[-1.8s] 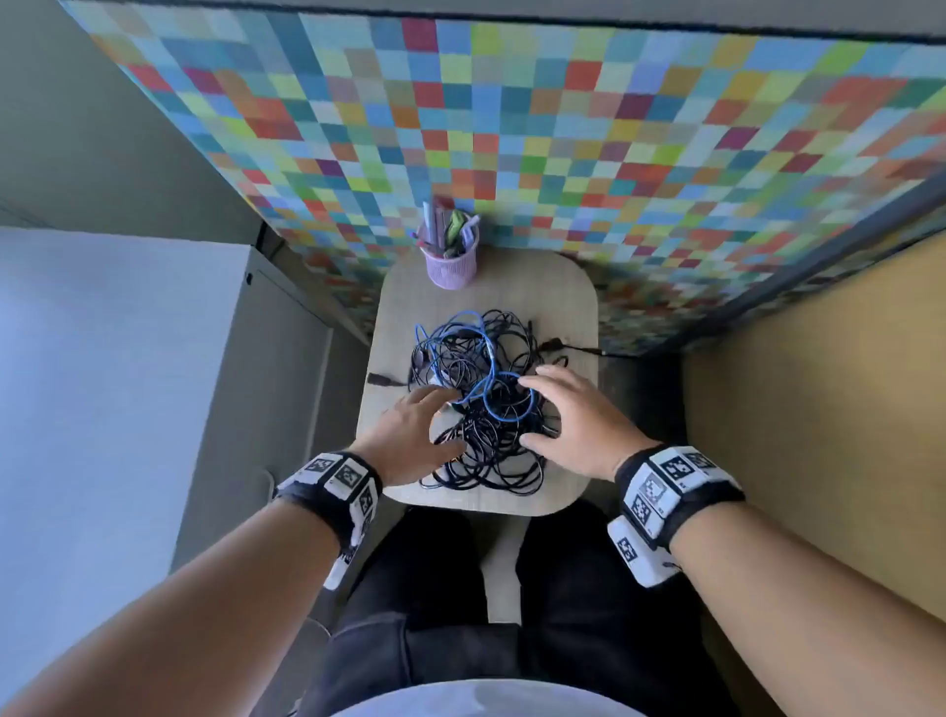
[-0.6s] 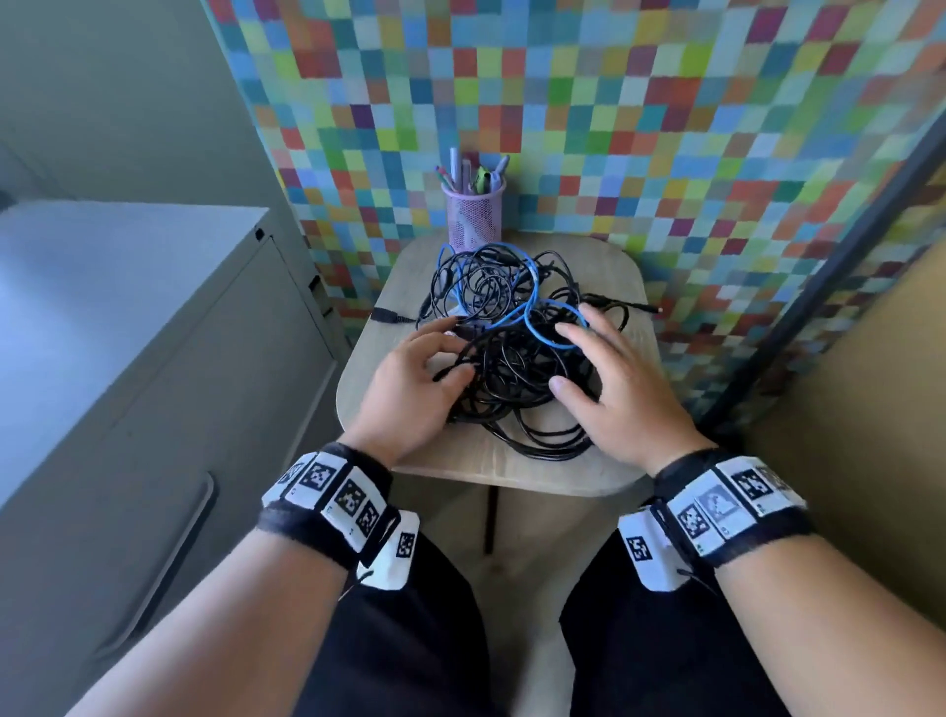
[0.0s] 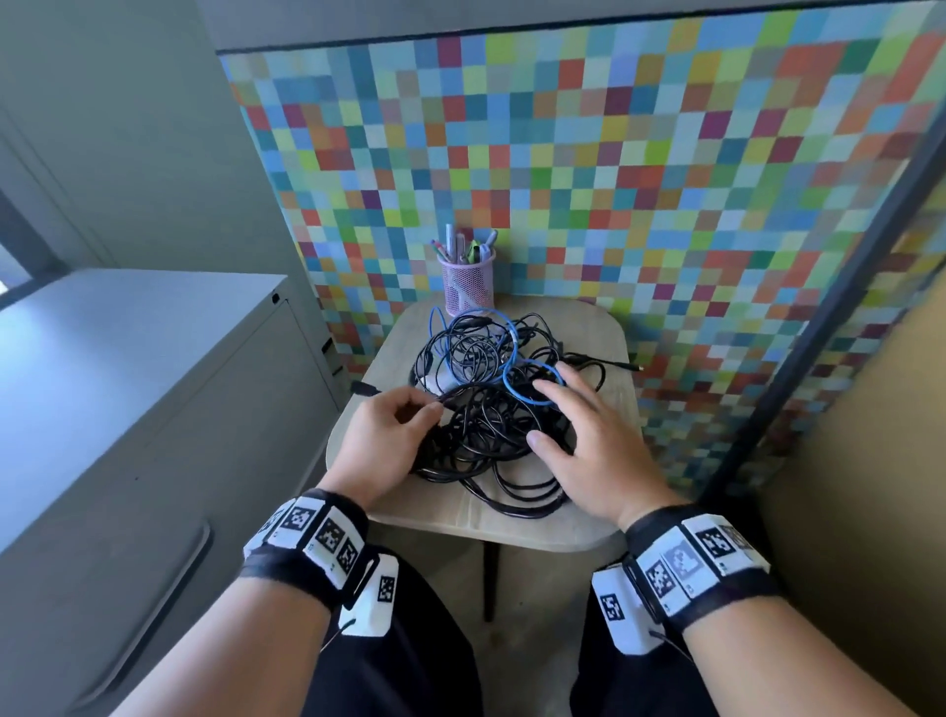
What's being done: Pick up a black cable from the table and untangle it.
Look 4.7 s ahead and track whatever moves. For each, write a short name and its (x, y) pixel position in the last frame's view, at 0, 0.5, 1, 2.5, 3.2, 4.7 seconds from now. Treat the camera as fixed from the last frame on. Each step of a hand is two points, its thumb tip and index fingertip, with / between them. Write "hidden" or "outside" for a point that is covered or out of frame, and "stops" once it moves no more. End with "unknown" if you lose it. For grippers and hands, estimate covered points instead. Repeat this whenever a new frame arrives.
tangled bundle of black cables: (492, 414) (486, 416) (483, 422) (479, 421) (519, 439) (514, 444)
left hand: (436, 401)/(440, 414) (422, 392)/(401, 358) (438, 396)/(418, 405) (410, 375)/(400, 356) (498, 414)/(480, 406) (497, 453)/(508, 414)
right hand: (533, 434)/(533, 382) (539, 435)/(534, 409) (542, 440)/(532, 416) (519, 449)/(522, 398) (594, 424)/(592, 373) (533, 433)/(529, 415)

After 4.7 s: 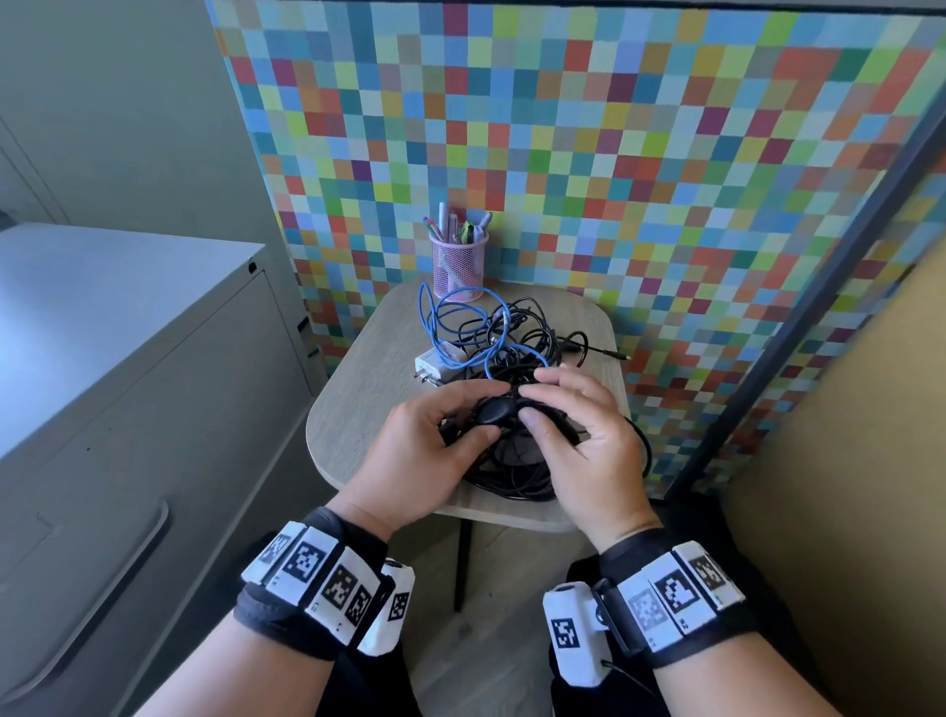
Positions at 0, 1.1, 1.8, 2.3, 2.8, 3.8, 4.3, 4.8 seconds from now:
tangled bundle of black cables: (510, 421) (507, 425) (499, 423) (504, 421) (510, 429) (488, 421) (485, 434) (486, 435)
left hand: (492, 430)/(506, 390) (466, 406)/(473, 390) (417, 375)/(428, 404) (434, 395)/(438, 405) (490, 418)/(484, 400) (418, 375)/(451, 406) (450, 396)/(472, 437) (427, 412)/(447, 355)
right hand: (530, 410)/(526, 392) (580, 397)/(557, 375) (558, 395)/(539, 398) (571, 385)/(534, 387) (556, 391)/(525, 411) (540, 412)/(539, 389) (493, 435)/(495, 427) (530, 441)/(522, 431)

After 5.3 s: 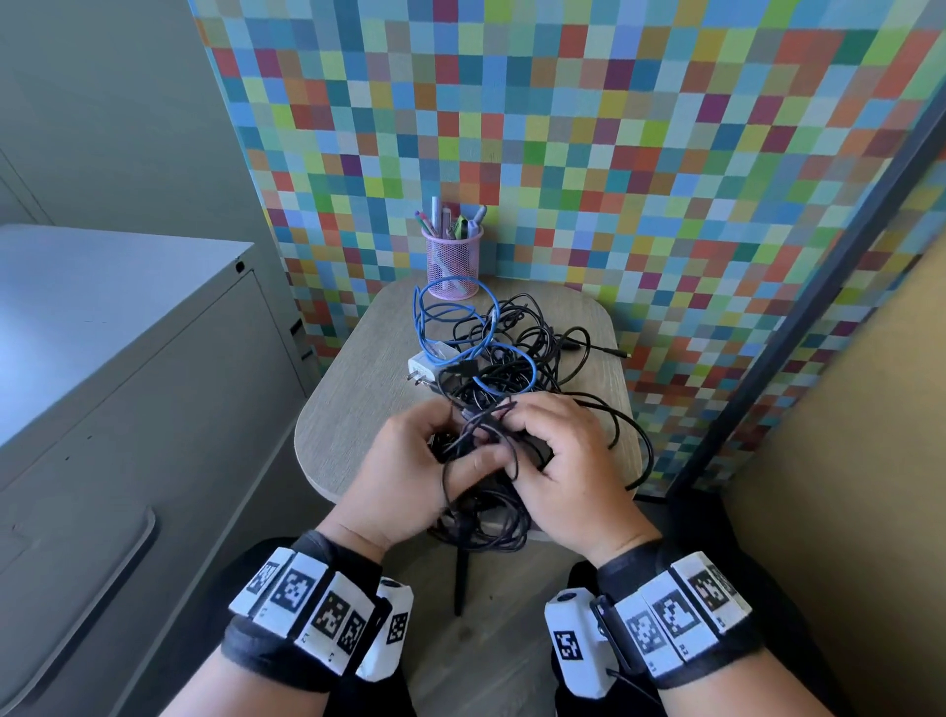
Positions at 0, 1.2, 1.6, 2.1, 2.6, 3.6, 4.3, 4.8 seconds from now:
tangled bundle of black cables: (488, 444) (482, 425) (476, 426) (482, 430) (475, 442) (491, 418) (503, 410) (498, 410)
left hand: (502, 448)/(475, 442) (396, 383)/(368, 332) (415, 384)/(417, 370) (465, 412)/(441, 389) (410, 444)/(430, 449) (478, 441)/(482, 436) (489, 432)/(503, 422) (474, 420)/(481, 421)
right hand: (507, 441)/(495, 430) (567, 424)/(541, 428) (537, 428)/(528, 390) (524, 424)/(509, 404) (539, 448)/(503, 442) (526, 425)/(524, 420) (522, 427)/(535, 427) (535, 436)/(525, 386)

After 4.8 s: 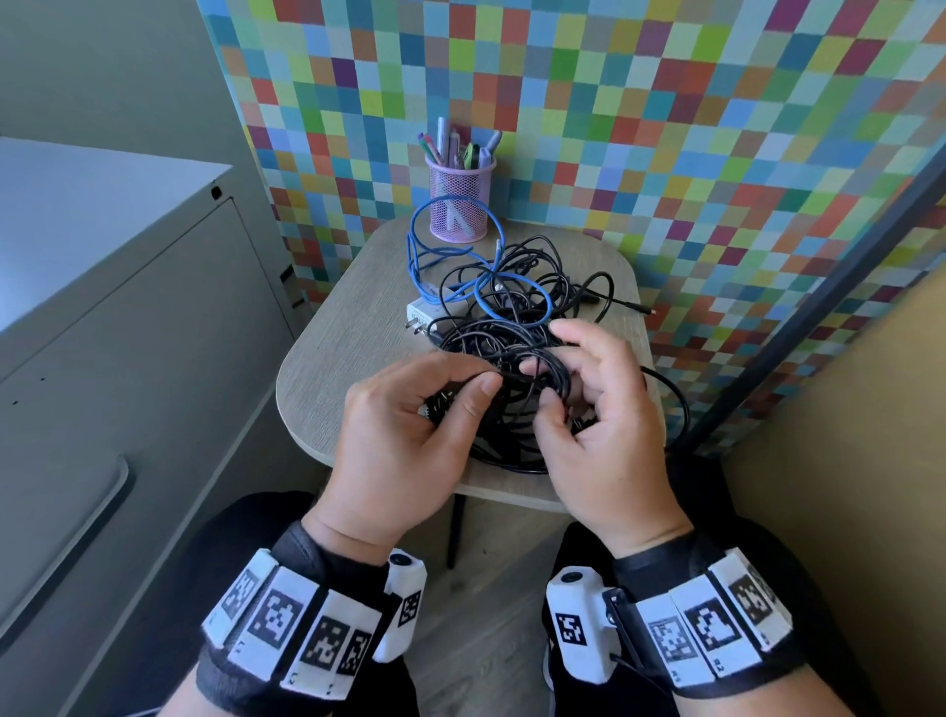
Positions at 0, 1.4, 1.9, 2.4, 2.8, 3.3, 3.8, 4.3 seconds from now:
tangled bundle of black cables: (513, 367) (487, 369) (498, 363) (508, 355) (511, 356) (501, 362) (496, 363) (505, 353)
left hand: (485, 377)/(492, 378) (380, 319)/(413, 329) (318, 306)/(358, 294) (373, 339)/(400, 335) (474, 418)/(488, 384) (431, 349)/(441, 363) (381, 315)/(399, 332) (437, 332)/(450, 352)
right hand: (552, 398)/(546, 339) (555, 387)/(535, 354) (568, 380)/(555, 336) (577, 376)/(567, 330) (575, 382)/(563, 337) (559, 384)/(545, 344) (538, 397)/(541, 402) (527, 392)/(523, 370)

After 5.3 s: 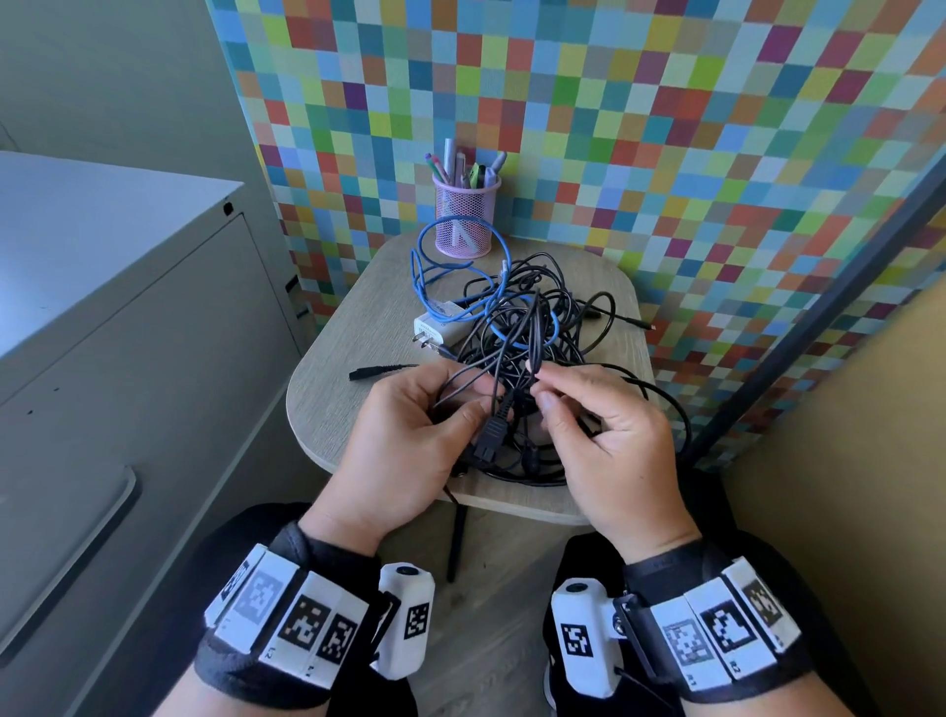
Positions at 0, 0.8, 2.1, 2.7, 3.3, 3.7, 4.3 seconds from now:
tangled bundle of black cables: (513, 377) (499, 373) (488, 383) (471, 375) (486, 371) (498, 380) (495, 382)
left hand: (487, 402)/(496, 396) (381, 342)/(422, 362) (338, 337)/(382, 346) (358, 336)/(398, 349) (356, 333)/(394, 353) (391, 339)/(410, 354) (524, 448)/(442, 289)
right hand: (544, 398)/(536, 371) (554, 398)/(563, 407) (572, 389)/(554, 364) (471, 417)/(465, 394) (565, 375)/(556, 372) (601, 369)/(585, 353) (561, 393)/(530, 382)

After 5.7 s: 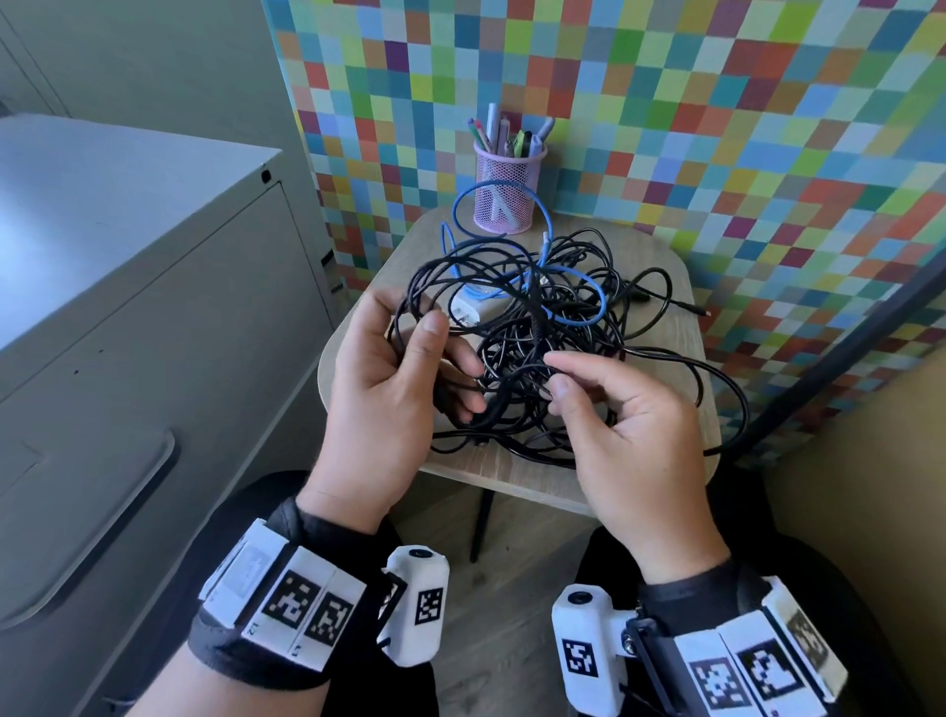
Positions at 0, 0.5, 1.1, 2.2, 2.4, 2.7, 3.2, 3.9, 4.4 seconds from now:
tangled bundle of black cables: (514, 347) (527, 352) (534, 353) (531, 347) (534, 349) (529, 361) (532, 356) (531, 350) (506, 351)
left hand: (429, 316)/(432, 328) (484, 344)/(477, 355) (526, 405)/(499, 362) (515, 404)/(489, 374) (531, 422)/(514, 386) (514, 391)/(504, 409) (498, 374)/(510, 347) (518, 382)/(526, 380) (428, 346)/(461, 318)
right hand: (560, 379)/(547, 359) (583, 369)/(565, 375) (594, 368)/(578, 366) (540, 397)/(535, 379) (548, 392)/(541, 380) (546, 401)/(540, 385) (576, 379)/(571, 371) (576, 378)/(571, 373) (661, 358)/(658, 351)

